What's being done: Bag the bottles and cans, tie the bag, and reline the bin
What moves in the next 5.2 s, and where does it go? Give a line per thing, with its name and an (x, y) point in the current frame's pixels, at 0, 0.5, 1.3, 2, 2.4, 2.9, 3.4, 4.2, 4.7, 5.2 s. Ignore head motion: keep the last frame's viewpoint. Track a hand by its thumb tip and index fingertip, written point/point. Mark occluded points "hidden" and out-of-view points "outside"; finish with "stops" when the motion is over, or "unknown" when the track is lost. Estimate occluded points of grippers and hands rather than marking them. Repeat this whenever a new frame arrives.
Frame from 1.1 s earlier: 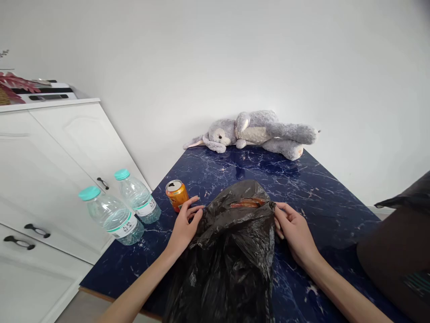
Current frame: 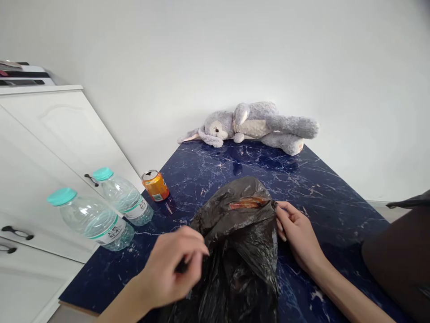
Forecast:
orange soda can: (247, 205) (246, 206) (244, 208) (242, 208) (242, 211) (237, 217) (162, 224) (167, 211) (172, 205) (175, 210)
black plastic bag: (234, 251) (241, 255) (233, 258) (229, 256) (229, 257) (230, 262) (248, 268) (252, 269) (251, 264) (252, 262)
left hand: (196, 244)/(204, 248) (229, 250)/(237, 235) (229, 234)/(243, 200) (225, 224)/(225, 191) (234, 223)/(230, 188) (228, 234)/(224, 206) (137, 251)/(174, 227) (172, 229)/(172, 215) (186, 217)/(171, 205) (184, 234)/(160, 215)
right hand: (272, 202)/(271, 210) (278, 202)/(274, 211) (281, 200)/(275, 210) (278, 200)/(273, 211) (276, 200)/(273, 211) (282, 198)/(278, 208) (294, 197)/(288, 202) (288, 199)/(283, 204) (284, 200)/(283, 206) (282, 200)/(281, 206)

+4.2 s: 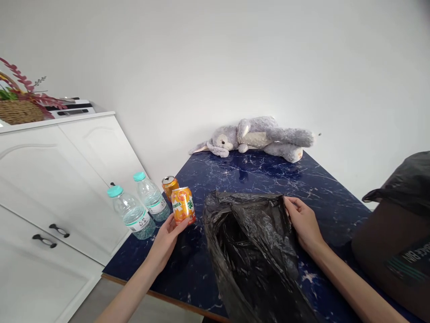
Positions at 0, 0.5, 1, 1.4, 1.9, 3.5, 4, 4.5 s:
orange soda can: (183, 205) (187, 203) (189, 206) (185, 203) (178, 197) stops
black plastic bag: (252, 256) (251, 252) (252, 250) (252, 251) (252, 253) (267, 275) (240, 265) (235, 265)
left hand: (188, 217)/(187, 209) (198, 212)/(185, 203) (196, 224)/(177, 210) (208, 225)/(203, 212) (196, 210)/(196, 208) (226, 233)/(221, 210) (205, 255)/(209, 221) (193, 262)/(200, 233)

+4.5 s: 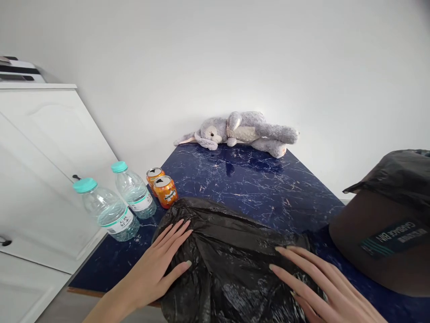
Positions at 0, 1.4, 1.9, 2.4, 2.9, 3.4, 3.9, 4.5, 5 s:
black plastic bag: (232, 260) (239, 268) (247, 262) (250, 241) (245, 233) (237, 219) (238, 217) (262, 209) (267, 209)
left hand: (186, 263)/(194, 231) (143, 300)/(183, 278) (158, 280)/(195, 253) (172, 258)/(186, 248) (182, 226)/(186, 207) (212, 249)/(216, 218) (179, 236)/(189, 230) (233, 191)/(248, 195) (260, 192)/(260, 182)

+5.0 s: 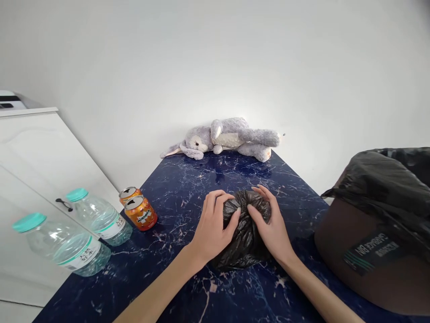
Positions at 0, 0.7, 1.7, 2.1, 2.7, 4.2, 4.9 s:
black plastic bag: (243, 229) (233, 234) (235, 230) (237, 232) (237, 233) (243, 239) (257, 213)
left hand: (234, 211)/(233, 199) (222, 241)/(228, 235) (222, 242)/(227, 236) (222, 243)/(227, 237) (221, 241)/(227, 236) (235, 268)/(247, 246) (221, 239)/(225, 223)
right hand: (252, 203)/(256, 186) (248, 211)/(245, 199) (235, 264)/(220, 248) (232, 275)/(220, 256) (226, 281)/(212, 262) (204, 273)/(208, 239) (242, 221)/(249, 206)

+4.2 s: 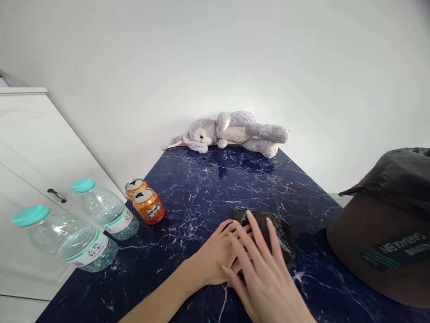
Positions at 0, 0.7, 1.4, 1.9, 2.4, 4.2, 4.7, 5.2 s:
black plastic bag: (265, 233) (269, 208) (291, 194) stops
brown bin with black liner: (388, 229) (388, 229) (388, 229) (388, 229) (388, 229) (357, 224) (319, 226) (285, 227)
left hand: (252, 263)/(265, 241) (236, 233)/(239, 217) (230, 230)/(234, 220) (224, 237)/(226, 221) (195, 271)/(201, 245) stops
right hand: (225, 268)/(227, 234) (253, 215)/(258, 201) (250, 219)/(256, 202) (250, 227)/(254, 209) (352, 320)/(327, 286) (406, 266)/(375, 246) unknown

